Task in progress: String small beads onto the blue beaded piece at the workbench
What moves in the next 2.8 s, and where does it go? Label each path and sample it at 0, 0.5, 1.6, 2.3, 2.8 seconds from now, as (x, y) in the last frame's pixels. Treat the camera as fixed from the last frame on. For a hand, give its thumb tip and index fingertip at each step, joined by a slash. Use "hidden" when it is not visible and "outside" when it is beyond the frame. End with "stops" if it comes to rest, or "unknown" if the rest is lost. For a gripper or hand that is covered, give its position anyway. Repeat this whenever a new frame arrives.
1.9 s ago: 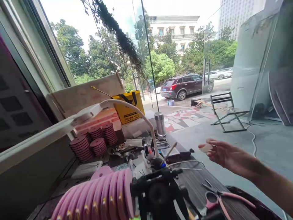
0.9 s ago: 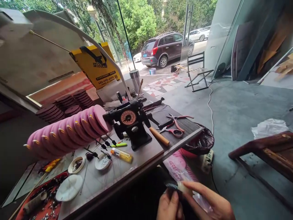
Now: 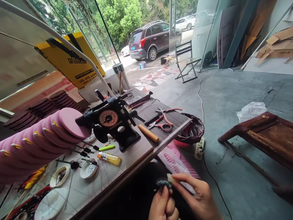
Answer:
pale wax block: (172, 178) (174, 177) (170, 176) (174, 180) (177, 184)
right hand: (175, 184)/(172, 180) (176, 182)/(172, 176) (173, 178)/(170, 177) (178, 183)/(171, 176) (180, 187)/(173, 184)

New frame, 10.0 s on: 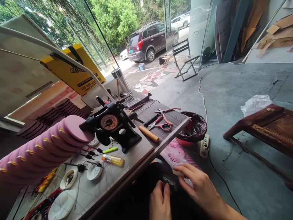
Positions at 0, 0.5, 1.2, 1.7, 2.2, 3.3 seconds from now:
pale wax block: (178, 173) (172, 181) (177, 177) (176, 175) (172, 182) (178, 178)
bunch of blue beaded pins: (168, 182) (165, 180) (176, 188) (178, 190) (173, 190) (177, 189)
left hand: (166, 183)/(170, 190) (166, 183)/(170, 189) (174, 187)/(181, 195) (174, 185)/(182, 191) (172, 184)/(179, 191) (174, 189)/(180, 191)
right hand: (180, 180)/(171, 176) (178, 183)/(169, 179) (181, 180)/(172, 178) (181, 177)/(171, 176) (180, 181)/(170, 181) (181, 179)/(172, 176)

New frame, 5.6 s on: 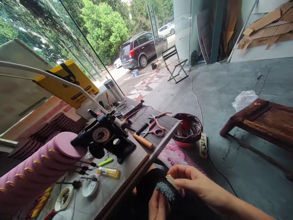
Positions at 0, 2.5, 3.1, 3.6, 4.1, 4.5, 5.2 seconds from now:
bunch of blue beaded pins: (166, 190) hidden outside outside outside outside outside
right hand: (171, 184)/(168, 180) outside unknown

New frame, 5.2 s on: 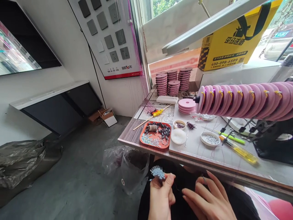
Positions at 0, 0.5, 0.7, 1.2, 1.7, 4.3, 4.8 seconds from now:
bunch of blue beaded pins: (158, 173) (164, 174) (162, 174) (164, 178) (167, 181) (155, 175) (157, 174)
single pin with blue bead: (192, 191) (192, 191) (192, 191) (192, 191) (192, 191) hidden (195, 177)
left hand: (173, 174)/(172, 179) (169, 178)/(172, 183) (170, 178)/(170, 183) (173, 180)/(169, 191) (174, 185)/(170, 188) (162, 176)/(159, 189) (166, 177)/(166, 181)

